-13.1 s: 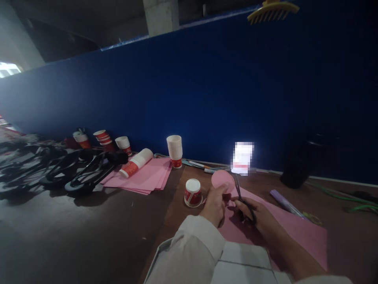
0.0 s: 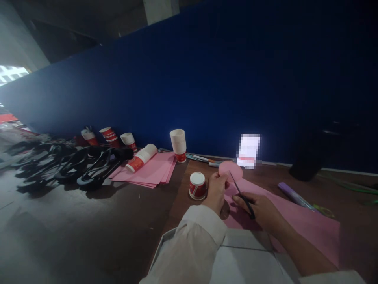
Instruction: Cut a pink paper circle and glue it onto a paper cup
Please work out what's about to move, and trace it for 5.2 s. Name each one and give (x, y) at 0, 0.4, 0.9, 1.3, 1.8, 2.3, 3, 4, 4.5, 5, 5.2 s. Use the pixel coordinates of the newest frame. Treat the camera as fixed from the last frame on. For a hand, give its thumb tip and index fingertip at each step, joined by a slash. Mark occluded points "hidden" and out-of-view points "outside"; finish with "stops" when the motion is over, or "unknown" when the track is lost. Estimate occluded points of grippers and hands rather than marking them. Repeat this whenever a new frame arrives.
pink paper circle: (230, 171) (230, 172) (228, 171) (238, 174) (251, 191) (251, 194) (249, 197) (240, 203) (241, 199) (240, 202) (240, 203)
black-handled scissors: (242, 195) (241, 195) (245, 198) (251, 202) (258, 207) (258, 208) (257, 212) stops
white and blue glue tube: (215, 164) (215, 164) (215, 164) (215, 164) (215, 164) (215, 164) (215, 164) (215, 164) (217, 165) (225, 163) (256, 175)
purple tube-shaped package: (295, 196) (295, 196) (295, 196) (295, 196) (295, 196) (295, 196) (292, 194) (282, 192) (277, 190) stops
left hand: (231, 170)/(225, 175) (230, 171)/(225, 176) (228, 172)/(223, 175) (239, 173)/(232, 177) (251, 189)/(244, 191) (247, 196)/(244, 197) (244, 197)/(240, 201) (236, 205)/(238, 204) (238, 203)/(236, 200) (237, 198)/(235, 202) (237, 199)/(235, 200)

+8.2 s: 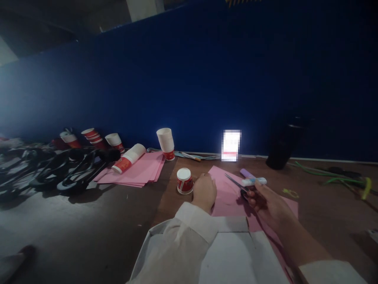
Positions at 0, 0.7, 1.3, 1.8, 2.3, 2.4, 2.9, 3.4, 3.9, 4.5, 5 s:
white and blue glue tube: (255, 182) (255, 184) (253, 182) (254, 182) (254, 182) (253, 183) (248, 187) (249, 187) (251, 188) (247, 187) (237, 186)
left hand: (212, 179)/(210, 180) (207, 181)/(206, 183) (236, 183)/(238, 176) (241, 188)/(243, 176) (226, 181)/(230, 175) (223, 187)/(226, 183) (226, 206)/(221, 200) (227, 207)/(225, 200) (228, 207)/(225, 199) (231, 198)/(225, 198) (221, 188)/(223, 193)
right hand: (251, 180)/(251, 183) (256, 186)/(250, 177) (253, 186)/(250, 178) (253, 185)/(250, 179) (251, 183)/(253, 182) (250, 184)/(252, 184) (242, 188)/(244, 186) unknown

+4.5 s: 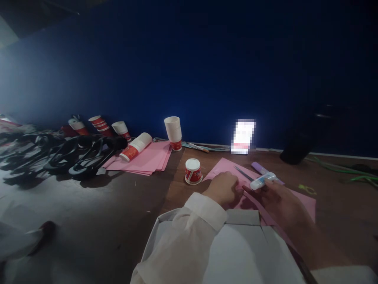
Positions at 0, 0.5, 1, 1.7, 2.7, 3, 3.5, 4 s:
pink paper circle: (242, 189) (236, 185) stops
white and blue glue tube: (262, 181) (249, 179) (241, 178) (240, 182) (240, 180) (238, 183) (251, 181) (242, 179)
left hand: (242, 191)/(235, 190) (231, 180)/(232, 185) stops
right hand: (264, 179)/(260, 180) (245, 182)/(246, 181) (238, 182)/(238, 181) (240, 187)/(241, 191) (238, 184)/(238, 186) (237, 188)/(240, 191) (247, 184)/(248, 185) (239, 182)/(238, 181)

